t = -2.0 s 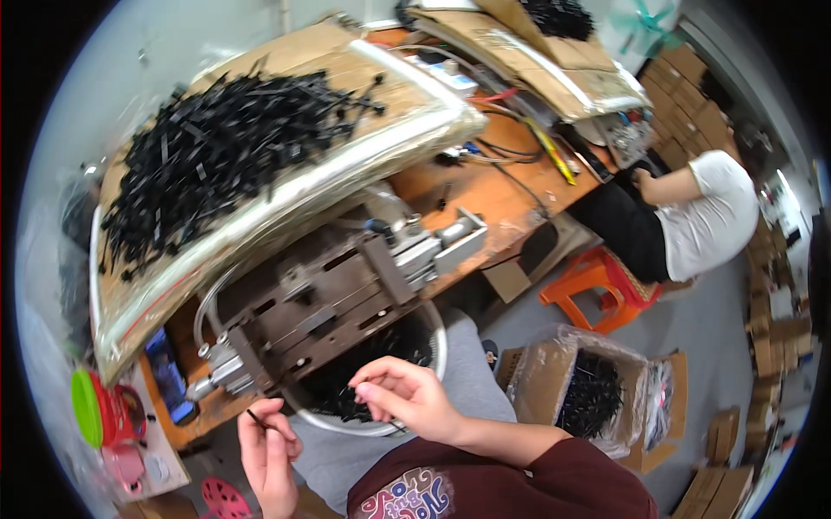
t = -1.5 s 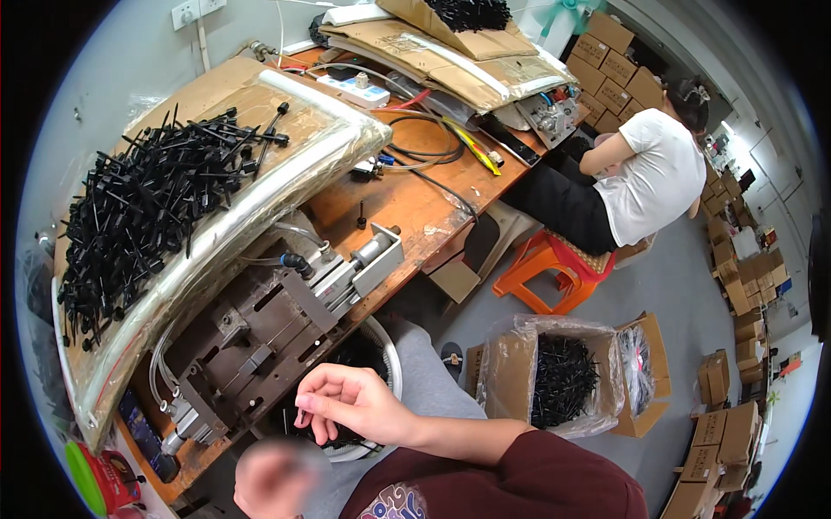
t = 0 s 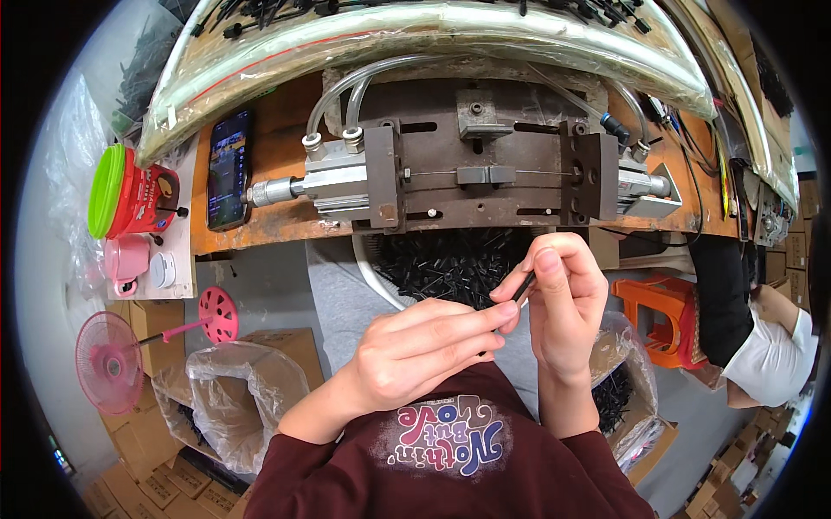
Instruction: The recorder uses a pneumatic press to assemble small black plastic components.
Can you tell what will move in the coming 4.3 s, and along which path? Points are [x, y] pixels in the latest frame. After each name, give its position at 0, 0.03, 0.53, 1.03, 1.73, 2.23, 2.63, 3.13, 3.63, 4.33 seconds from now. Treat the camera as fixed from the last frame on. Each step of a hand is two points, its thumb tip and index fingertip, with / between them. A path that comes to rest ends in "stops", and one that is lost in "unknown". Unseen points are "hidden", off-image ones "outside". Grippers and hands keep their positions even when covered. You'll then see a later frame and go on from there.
black plastic stem with cap: [522, 289] [521, 289] [533, 252] [490, 166] [491, 158] [493, 165] hidden hidden hidden hidden
left hand: [483, 360]/[494, 334] [483, 360]/[494, 334] [488, 342]/[501, 321] [492, 252]/[490, 231] [494, 248]/[491, 225] [502, 260]/[501, 234] [498, 330]/[499, 301] outside outside [425, 308]/[428, 301]
right hand: [545, 253]/[524, 253] [545, 253]/[524, 254] [523, 266]/[513, 271] [520, 283]/[510, 283] [506, 290]/[498, 291] [496, 296]/[492, 297] [513, 302]/[510, 303] [502, 300]/[498, 302] [500, 301]/[496, 302] [483, 336]/[485, 308]

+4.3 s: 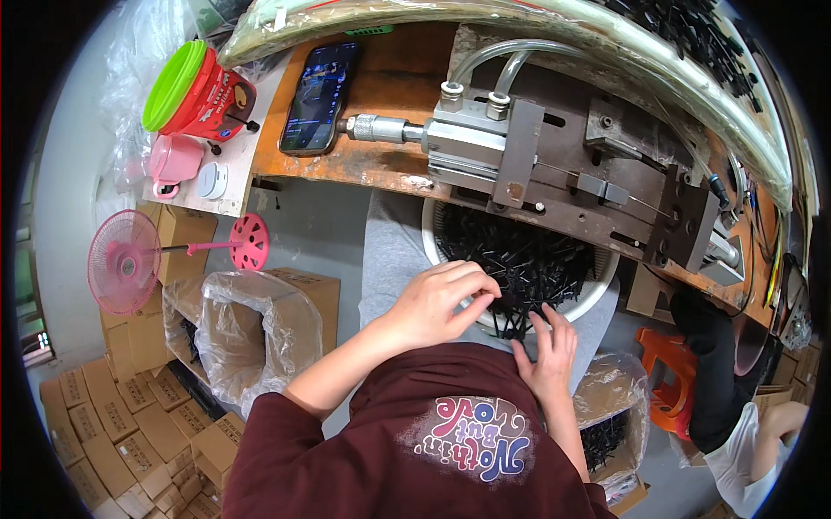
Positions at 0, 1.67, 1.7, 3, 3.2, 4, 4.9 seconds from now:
left hand: [486, 298]/[491, 292] [494, 299]/[493, 293] [494, 300]/[494, 294] [454, 251]/[455, 244] [458, 255]/[459, 248] [443, 240]/[436, 211] [438, 205]/[434, 188]
right hand: [521, 341]/[534, 315] [501, 318]/[522, 282] [501, 318]/[523, 282] [504, 316]/[533, 275] [505, 316]/[532, 274] [505, 315]/[533, 273] [500, 315]/[537, 267]

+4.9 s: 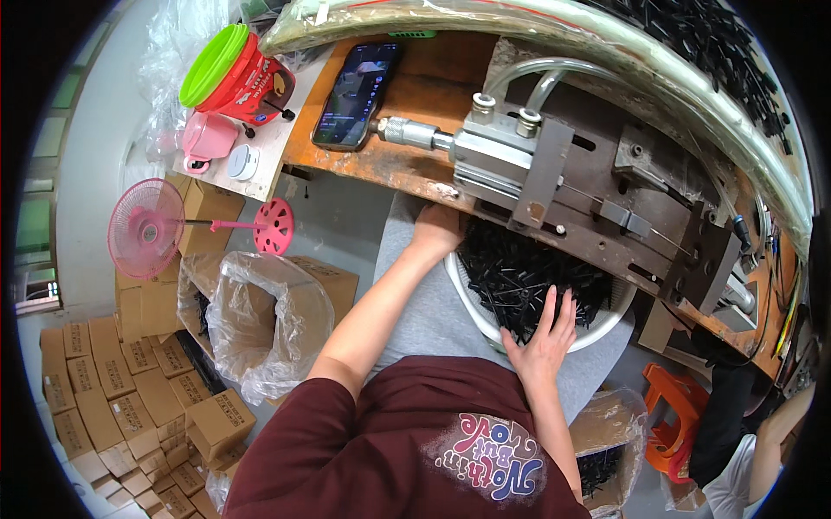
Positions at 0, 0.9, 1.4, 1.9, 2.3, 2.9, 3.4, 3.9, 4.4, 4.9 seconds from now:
left hand: [463, 213]/[461, 196] [453, 239]/[440, 202] [459, 233]/[448, 198] [458, 236]/[449, 202] [458, 241]/[448, 208] [458, 242]/[446, 209] [459, 235]/[451, 200] [478, 203]/[469, 187] [457, 190]/[455, 186] [444, 216]/[454, 204]
right hand: [509, 331]/[553, 288] [529, 304]/[574, 265] [537, 330]/[583, 294] [513, 361]/[523, 345] [493, 349]/[514, 315] [490, 314]/[505, 272] [558, 339]/[560, 320] [626, 302]/[645, 287] [578, 327]/[590, 339] [547, 355]/[546, 347]

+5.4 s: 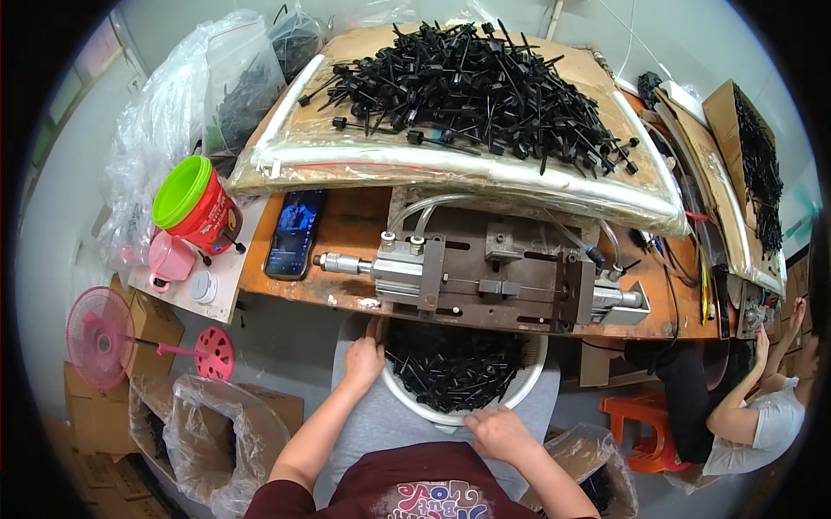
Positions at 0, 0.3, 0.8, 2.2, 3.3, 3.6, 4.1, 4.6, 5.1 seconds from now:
bunch of black plastic stems: hidden hidden [519, 66] [555, 24] [607, 40] [615, 50] [605, 146] [550, 313] [590, 310]
black plastic stem with cap: hidden hidden hidden hidden hidden hidden hidden [535, 352] [500, 284]
left hand: [379, 347]/[370, 318] [379, 355]/[368, 332] [409, 392]/[424, 369] outside [476, 427]/[506, 420] [255, 271]/[268, 243] [274, 234]/[276, 222] [502, 398]/[521, 370] [489, 352]/[494, 331]
right hand: [477, 436]/[474, 425] [508, 371]/[511, 351] [512, 78]/[524, 51] [538, 18]/[547, 19] [609, 26]/[610, 22] [629, 34]/[625, 31] [626, 119]/[619, 113] [567, 301]/[566, 285] [608, 301]/[606, 275]

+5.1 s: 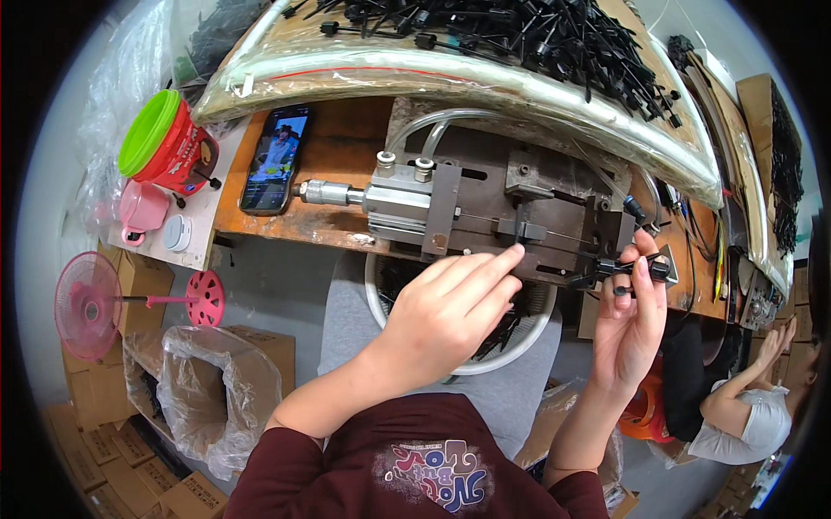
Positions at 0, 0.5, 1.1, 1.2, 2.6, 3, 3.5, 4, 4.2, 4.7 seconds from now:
bunch of black plastic stems: [621, 270] [614, 293] [604, 313] [604, 313] [610, 311] [608, 316] [603, 317] [587, 330] [577, 343] [611, 330]
black plastic stem with cap: hidden hidden hidden hidden hidden hidden [546, 285] [474, 272] [485, 349] [438, 402]
black plastic stem with cap: hidden hidden hidden hidden hidden hidden hidden hidden [520, 343] [519, 371]
left hand: [502, 308]/[510, 284] [504, 295]/[512, 273] [502, 294]/[512, 273] [502, 294]/[512, 272] [503, 297]/[511, 279] [507, 291]/[516, 271] [506, 342]/[524, 315] [510, 332]/[508, 255] [525, 379]/[547, 337] [515, 405]/[531, 366]
right hand: [643, 264]/[641, 233] [635, 286]/[634, 269] [631, 301]/[630, 280] [631, 301]/[629, 281] [636, 315]/[633, 297] [627, 317]/[626, 301] [625, 317]/[624, 303] [605, 327]/[605, 314] [579, 338]/[577, 325] [622, 322]/[620, 307]

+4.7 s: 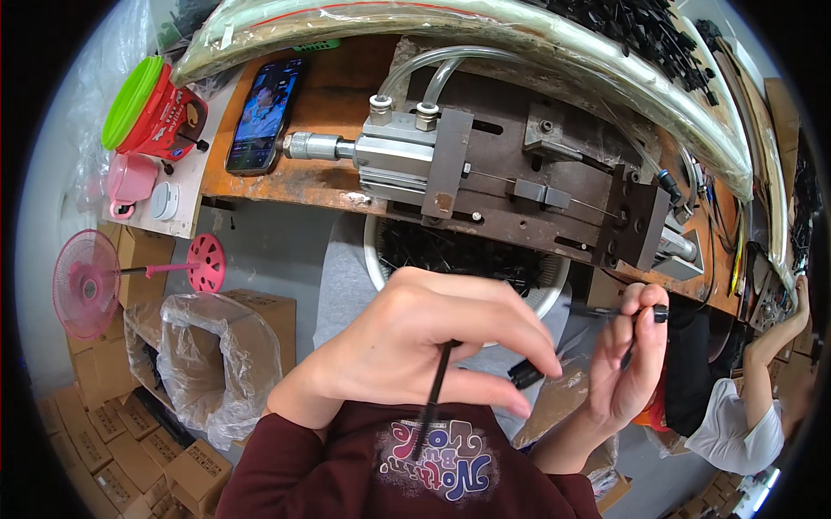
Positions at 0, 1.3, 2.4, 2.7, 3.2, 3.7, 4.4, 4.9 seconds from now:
black plastic stem with cap: [434, 396] [561, 385] [548, 295] [547, 297] [523, 338] [450, 320] [515, 287] [541, 332]
black plastic stem with cap: [532, 371] [538, 214] hidden hidden hidden hidden hidden hidden
black plastic stem with cap: hidden hidden [545, 180] [542, 180] [538, 226] hidden hidden hidden
black plastic stem with cap: hidden [632, 300] [648, 313] [648, 308] [594, 270] [535, 222] [542, 186] hidden
left hand: [523, 404]/[545, 361] [564, 341]/[574, 303] [523, 266]/[530, 244] [519, 267]/[525, 246] [511, 324]/[523, 289] [489, 371]/[498, 329] [478, 343]/[504, 270] [495, 393]/[515, 369]
right hand: [646, 311]/[645, 294] [624, 316]/[637, 281] [635, 365]/[664, 309] [608, 363]/[648, 302] [557, 307]/[579, 287] [526, 274]/[528, 251] [541, 264]/[538, 245] [573, 292]/[540, 288]

